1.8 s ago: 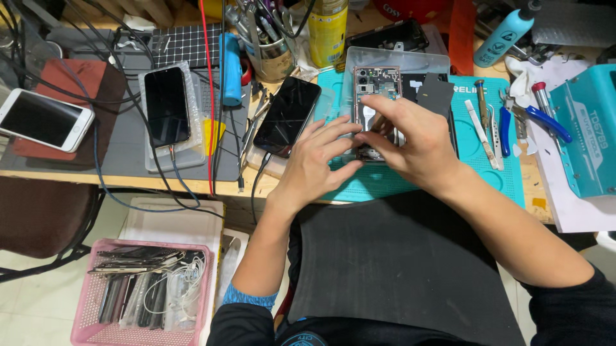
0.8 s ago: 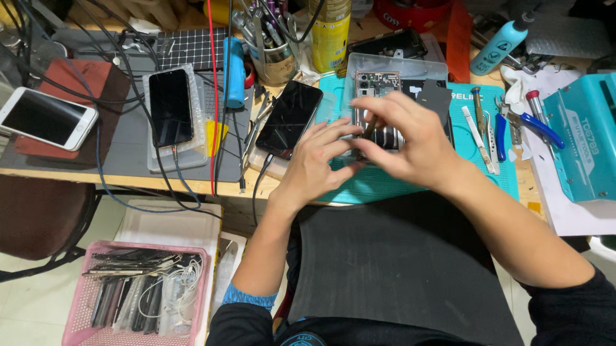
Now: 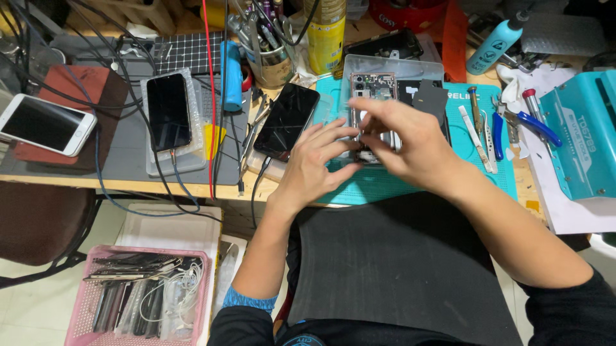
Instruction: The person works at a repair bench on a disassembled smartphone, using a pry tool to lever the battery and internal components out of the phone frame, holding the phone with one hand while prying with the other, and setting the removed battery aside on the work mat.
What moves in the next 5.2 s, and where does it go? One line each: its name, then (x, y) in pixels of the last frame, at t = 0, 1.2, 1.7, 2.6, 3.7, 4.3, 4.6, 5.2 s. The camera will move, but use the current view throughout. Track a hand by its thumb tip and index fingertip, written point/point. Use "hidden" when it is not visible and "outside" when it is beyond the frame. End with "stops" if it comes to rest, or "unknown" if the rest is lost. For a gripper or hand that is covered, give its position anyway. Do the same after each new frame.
opened rose-gold smartphone frame: (373, 113) (445, 111) (456, 113) (513, 119) outside outside outside outside
brass precision screwdriver: (368, 128) (456, 127) (468, 127) (550, 125) outside outside outside outside
left hand: (357, 166)/(355, 147) (424, 167)/(422, 146) (433, 168)/(432, 149) (493, 164)/(493, 144) outside outside outside outside
right hand: (366, 139)/(353, 101) (449, 140)/(452, 97) (460, 142)/(467, 100) (532, 138)/(571, 83) outside outside outside outside

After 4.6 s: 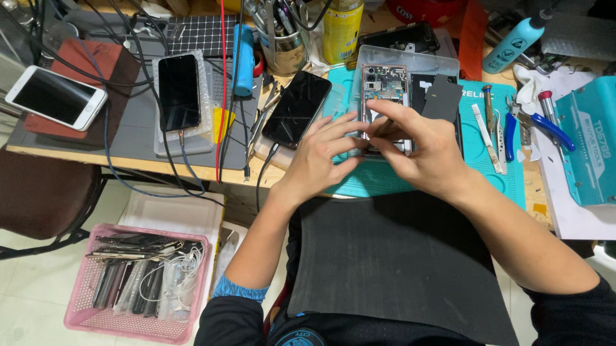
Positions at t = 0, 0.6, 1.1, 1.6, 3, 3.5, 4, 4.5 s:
opened rose-gold smartphone frame: (385, 104) (383, 104) (376, 106) (366, 105) (344, 97) (338, 99) (334, 98) (329, 102)
brass precision screwdriver: (375, 125) (371, 128) (368, 124) (358, 120) (333, 111) (326, 112) (320, 111) (336, 109)
left hand: (360, 160)/(365, 147) (356, 161)/(361, 147) (353, 160)/(355, 148) (344, 155)/(343, 146) (324, 146)/(324, 137) (319, 146)/(321, 136) (313, 146)/(313, 134) (314, 152)/(314, 126)
right hand: (376, 139)/(371, 102) (368, 144)/(365, 105) (359, 141)/(354, 100) (350, 134)/(345, 95) (326, 126)/(319, 87) (323, 126)/(312, 86) (318, 126)/(308, 85) (334, 124)/(336, 75)

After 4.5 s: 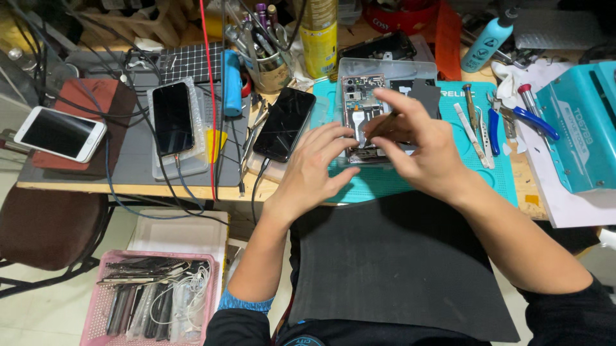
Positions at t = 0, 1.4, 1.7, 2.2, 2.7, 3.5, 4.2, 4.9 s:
opened rose-gold smartphone frame: (367, 117) (326, 100) (326, 99) (321, 102) (318, 108) (317, 111) (292, 100) (268, 86)
brass precision screwdriver: (381, 125) (382, 82) (326, 133) (315, 143) (373, 121) (339, 124) (359, 119) (341, 124)
small black speaker module: hidden (326, 137) (326, 137) (326, 137) (326, 137) (326, 137) (287, 125) (270, 115)
left hand: (354, 172)/(353, 145) (305, 128)/(306, 121) (300, 139)/(305, 101) (316, 145)/(308, 98) (304, 125)/(298, 96) (314, 125)/(294, 93) (280, 111)/(281, 93) (261, 99)/(264, 80)
right hand: (378, 141)/(381, 89) (375, 94)/(377, 84) (323, 137)/(316, 126) (320, 144)/(316, 134) (371, 126)/(369, 119) (331, 128)/(337, 118) (358, 124)/(364, 119) (351, 119)/(356, 117)

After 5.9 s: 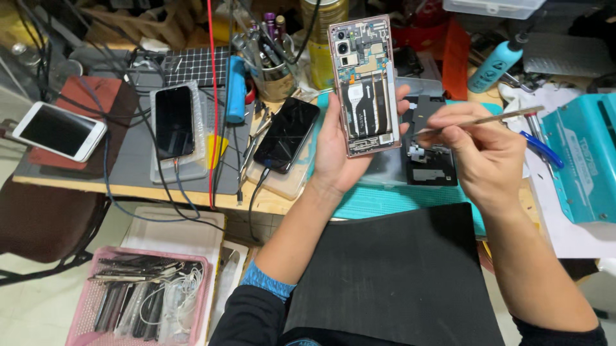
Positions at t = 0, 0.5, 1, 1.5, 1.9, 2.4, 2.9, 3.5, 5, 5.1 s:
opened rose-gold smartphone frame: (365, 86) (350, 91) (358, 94) (352, 96) (335, 107) (332, 109) (341, 104) (322, 108) (339, 94) (337, 92)
flat metal pry tool: (481, 120) (410, 163) (447, 171) (451, 174) (439, 183) (439, 182) (443, 152) (434, 184) hidden (360, 244)
small black speaker module: (371, 143) (353, 149) (350, 162) (349, 164) (358, 169) (363, 171) (359, 172) (349, 172) (342, 165) (341, 162)
left hand: (329, 91)/(381, 74) (316, 96)/(368, 78) (316, 94)/(376, 86) (309, 95)/(372, 84) (301, 134)/(359, 94) (307, 150)/(356, 97) (302, 122)/(373, 96) (289, 134)/(349, 98) (304, 100)/(359, 85) (304, 96)/(359, 83)
right hand: (442, 132)/(435, 125) (400, 163)/(406, 156) (414, 167)/(415, 158) (416, 165)/(417, 160) (409, 161)/(412, 154) (408, 162)/(414, 160) (421, 148)/(423, 145) (401, 158)/(407, 156) (417, 156)/(396, 144) (391, 151)/(377, 129)

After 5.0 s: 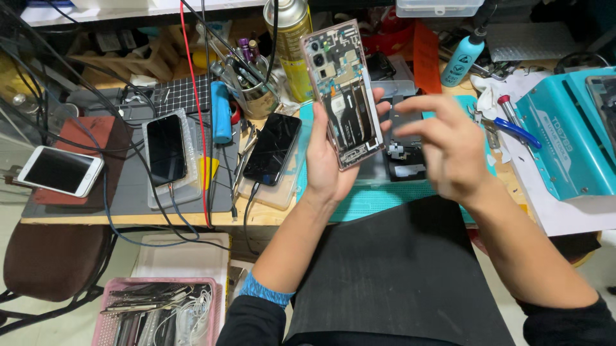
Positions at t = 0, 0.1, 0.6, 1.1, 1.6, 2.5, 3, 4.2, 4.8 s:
opened rose-gold smartphone frame: (343, 93) (341, 92) (345, 98) (344, 97) (359, 90) (334, 97) (327, 102) (321, 102) (353, 107)
flat metal pry tool: hidden (403, 179) (389, 169) (377, 175) (383, 150) (382, 144) (382, 141) (388, 96) (409, 109)
small black speaker module: (359, 151) (357, 148) (350, 153) (348, 148) (348, 147) (348, 144) (359, 138) hidden hidden
left hand: (311, 103)/(360, 82) (310, 99)/(360, 81) (316, 100)/(360, 91) (332, 98)/(348, 87) (366, 101)/(352, 67) (323, 96)/(341, 92) (307, 100)/(338, 94) (298, 105)/(315, 96) (347, 127)/(352, 107)
right hand: (425, 141)/(404, 131) (399, 140)/(384, 120) (372, 161)/(375, 145) (354, 158)/(353, 135) (358, 157)/(352, 138) (347, 157)/(350, 134) (372, 133)/(382, 133) (379, 104)/(383, 100) (378, 128)/(377, 121)

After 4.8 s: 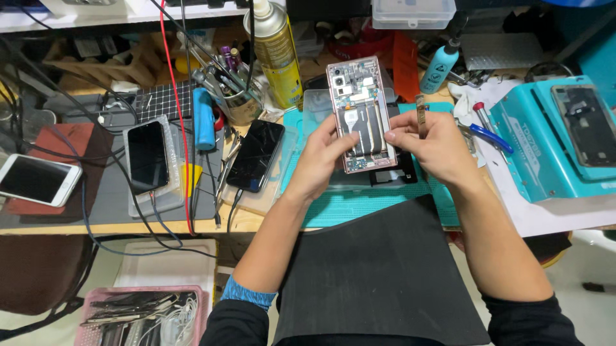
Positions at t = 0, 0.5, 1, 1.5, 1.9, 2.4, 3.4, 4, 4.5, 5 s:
opened rose-gold smartphone frame: (361, 114) (349, 121) (340, 123) (338, 121) (333, 120) (336, 119) (347, 127) (347, 127) (344, 127) (340, 125)
flat metal pry tool: (422, 116) (405, 133) (406, 129) (388, 126) (399, 133) (405, 132) (442, 135) (437, 132) (433, 135) (429, 138)
left hand: (355, 136)/(360, 114) (347, 153)/(349, 126) (336, 141)/(341, 125) (333, 140)/(337, 123) (328, 135)/(334, 118) (326, 134)/(335, 119) (339, 146)/(343, 134) (338, 147)/(341, 133) (336, 147)/(339, 133) (334, 146)/(332, 127)
right hand: (388, 137)/(387, 129) (376, 141)/(379, 129) (366, 141)/(369, 127) (364, 137)/(368, 122) (361, 148)/(361, 129) (368, 144)/(368, 127) (403, 120)/(396, 160) (397, 119)/(393, 153) (393, 120)/(390, 153) (388, 125)/(386, 160)

